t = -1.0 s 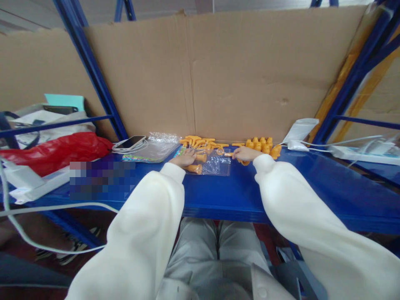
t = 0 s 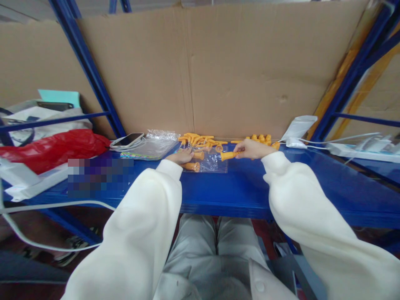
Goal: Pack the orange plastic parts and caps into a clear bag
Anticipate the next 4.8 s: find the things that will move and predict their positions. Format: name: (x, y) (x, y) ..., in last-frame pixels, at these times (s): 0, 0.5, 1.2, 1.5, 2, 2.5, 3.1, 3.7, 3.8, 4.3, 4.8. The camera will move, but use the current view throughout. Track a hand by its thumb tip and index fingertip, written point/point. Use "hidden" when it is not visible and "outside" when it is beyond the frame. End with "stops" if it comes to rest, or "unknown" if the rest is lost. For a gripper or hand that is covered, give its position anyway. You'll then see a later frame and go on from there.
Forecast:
clear plastic bag: (207, 162) (212, 164) (213, 161) (214, 162) (214, 162) (217, 164) (216, 162) (217, 161) (217, 162) (218, 163) (214, 162)
orange flared plastic part with handle: (231, 155) (221, 154) (217, 148) (218, 149) (218, 150) stops
left hand: (193, 152)/(192, 148) (200, 155)/(199, 149) (206, 145)/(208, 139) (214, 143)/(215, 145) (216, 144)/(215, 146) (223, 146)/(223, 147) (221, 144)/(221, 146) (220, 146)/(221, 146) (221, 146)/(221, 146) (219, 140)/(223, 140) (208, 160)/(204, 161)
right hand: (232, 159)/(234, 156) (226, 155)/(225, 157) (226, 151)/(223, 152) (223, 151)/(221, 153) (217, 152)/(221, 154) (220, 153)/(220, 156) (227, 155)/(217, 151) (212, 156)/(216, 150) (213, 154)/(217, 150) (217, 156)/(223, 151) (220, 160)/(222, 148)

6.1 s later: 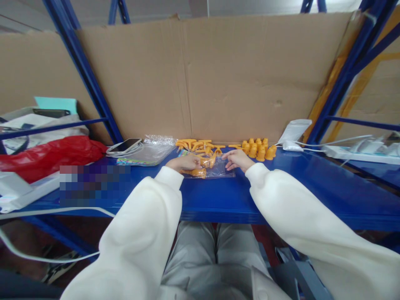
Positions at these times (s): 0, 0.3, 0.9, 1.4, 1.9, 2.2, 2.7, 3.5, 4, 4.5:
clear plastic bag: (209, 166) (208, 164) (207, 165) (207, 165) (207, 163) (207, 161) (206, 157) (204, 158) stops
orange flared plastic part with handle: (236, 147) (236, 147) (228, 148) (225, 153) (235, 158) (236, 154) (237, 146) (237, 166) (237, 166) (237, 150)
left hand: (200, 169)/(196, 167) (198, 168)/(193, 167) (198, 169)/(193, 169) (197, 168)/(194, 168) (197, 167)/(194, 166) (198, 166)/(196, 164) (200, 163)/(197, 161) (194, 166)/(192, 165) (212, 155)/(225, 154) (214, 158)/(217, 161)
right hand: (225, 159)/(220, 157) (239, 147)/(234, 145) (226, 155)/(222, 148) (226, 156)/(220, 153) (239, 162)/(228, 159) (238, 158)/(227, 153) (236, 150)/(230, 145) (240, 165)/(236, 166) (240, 164)/(236, 165) (234, 152)/(230, 145)

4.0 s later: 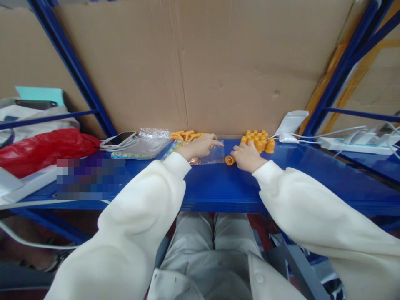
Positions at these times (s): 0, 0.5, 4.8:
orange flared plastic part with handle: (233, 158) (233, 142) (207, 147)
left hand: (209, 147)/(222, 146) (211, 150)/(214, 154) unknown
right hand: (237, 156)/(233, 157) (231, 144)/(226, 138) (209, 154)/(204, 149)

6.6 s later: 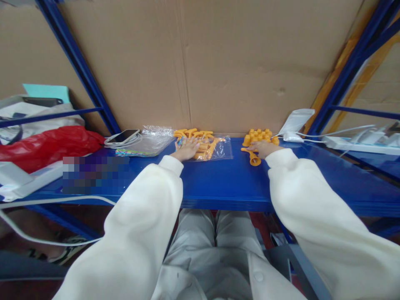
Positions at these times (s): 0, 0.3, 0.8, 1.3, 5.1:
orange flared plastic part with handle: hidden (243, 156) (235, 146) (219, 149) (210, 153)
left hand: (199, 143)/(198, 138) (198, 143)/(196, 139) (198, 142)/(197, 136) (188, 133)/(190, 134) (194, 141)/(193, 140)

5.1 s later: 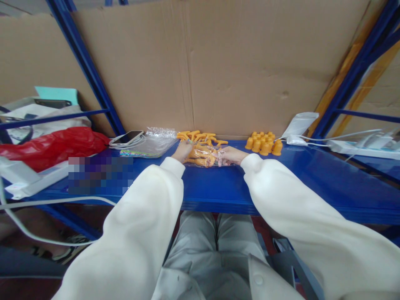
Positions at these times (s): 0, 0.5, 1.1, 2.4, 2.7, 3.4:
clear plastic bag: (206, 156) (205, 155) (209, 155) (216, 161) (218, 161) (223, 161)
left hand: (196, 143)/(196, 142) (193, 144)/(195, 141) (201, 150)/(200, 145) (204, 147)/(200, 148) (209, 143)/(209, 146) (213, 148)/(214, 145)
right hand: (206, 156)/(217, 160) (219, 154)/(219, 157) (223, 150)/(226, 151) (231, 150)/(235, 151) (233, 150)/(235, 149) (237, 146)/(236, 146)

